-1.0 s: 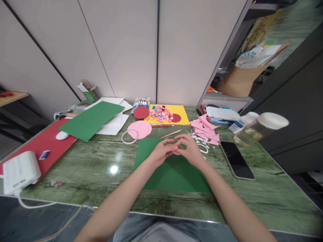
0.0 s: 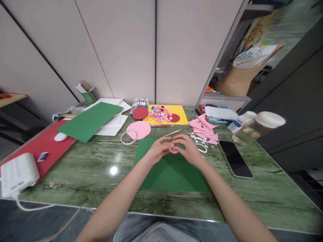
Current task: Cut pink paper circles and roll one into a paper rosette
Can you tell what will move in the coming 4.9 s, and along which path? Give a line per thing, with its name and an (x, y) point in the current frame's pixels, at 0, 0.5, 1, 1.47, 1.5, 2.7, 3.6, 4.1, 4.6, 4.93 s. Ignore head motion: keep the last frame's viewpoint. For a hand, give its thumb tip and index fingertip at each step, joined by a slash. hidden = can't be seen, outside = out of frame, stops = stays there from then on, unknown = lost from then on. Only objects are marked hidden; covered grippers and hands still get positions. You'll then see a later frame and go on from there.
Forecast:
left hand: (174, 145)/(172, 140) (173, 147)/(171, 140) (174, 147)/(172, 141) (173, 148)/(172, 141) (173, 149)/(173, 142) (173, 152)/(173, 144) (173, 151)/(174, 141) (173, 147)/(172, 139) (172, 152)/(174, 143) (175, 146)/(173, 138)

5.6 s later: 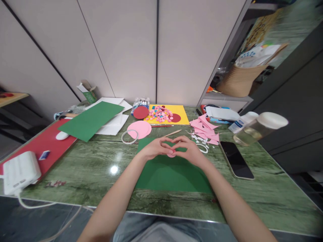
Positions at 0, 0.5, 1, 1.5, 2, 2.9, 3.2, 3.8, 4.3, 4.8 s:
rolled pink paper rosette: (171, 154) (171, 148) (173, 143) (175, 142) (177, 142) (176, 143) (176, 142) (177, 141) stops
left hand: (173, 153)/(174, 143) (174, 146)/(172, 139) (173, 141)/(170, 136) (175, 143)/(171, 136) (177, 145)/(175, 139) (176, 144)/(173, 138) (176, 144)/(172, 138) (176, 145)/(173, 139) (172, 141)/(169, 136) (173, 142)/(170, 136)
right hand: (173, 153)/(171, 151) (175, 147)/(172, 144) (174, 144)/(175, 136) (177, 142)/(178, 134) (178, 140)/(180, 133) (177, 141)/(179, 134) (179, 140)/(181, 132) (181, 139)/(183, 131) (177, 141)/(177, 144) (178, 141)/(178, 145)

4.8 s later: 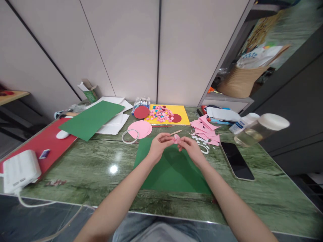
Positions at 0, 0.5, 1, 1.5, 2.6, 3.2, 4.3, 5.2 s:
left hand: (174, 142)/(170, 136) (175, 143)/(171, 136) (178, 146)/(175, 140) (176, 143)/(172, 136) (177, 145)/(172, 136) (176, 146)/(172, 140) (177, 147)/(174, 140) (175, 148)/(176, 140)

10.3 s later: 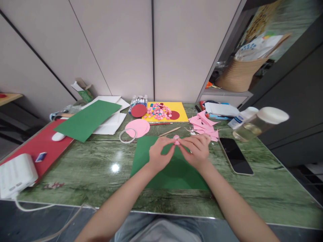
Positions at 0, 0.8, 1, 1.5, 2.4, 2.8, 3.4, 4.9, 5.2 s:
left hand: (173, 147)/(175, 141) (178, 145)/(172, 137) (178, 144)/(172, 138) (176, 147)/(180, 141) (176, 144)/(179, 140) (176, 142)/(178, 140) (174, 142)/(175, 140) stops
right hand: (180, 143)/(180, 142) (182, 144)/(179, 143) (181, 144)/(180, 143) (181, 143)/(182, 141) (181, 143)/(181, 140) (180, 142)/(179, 140) (180, 142)/(177, 140) (179, 137)/(179, 140) (177, 140)/(177, 142)

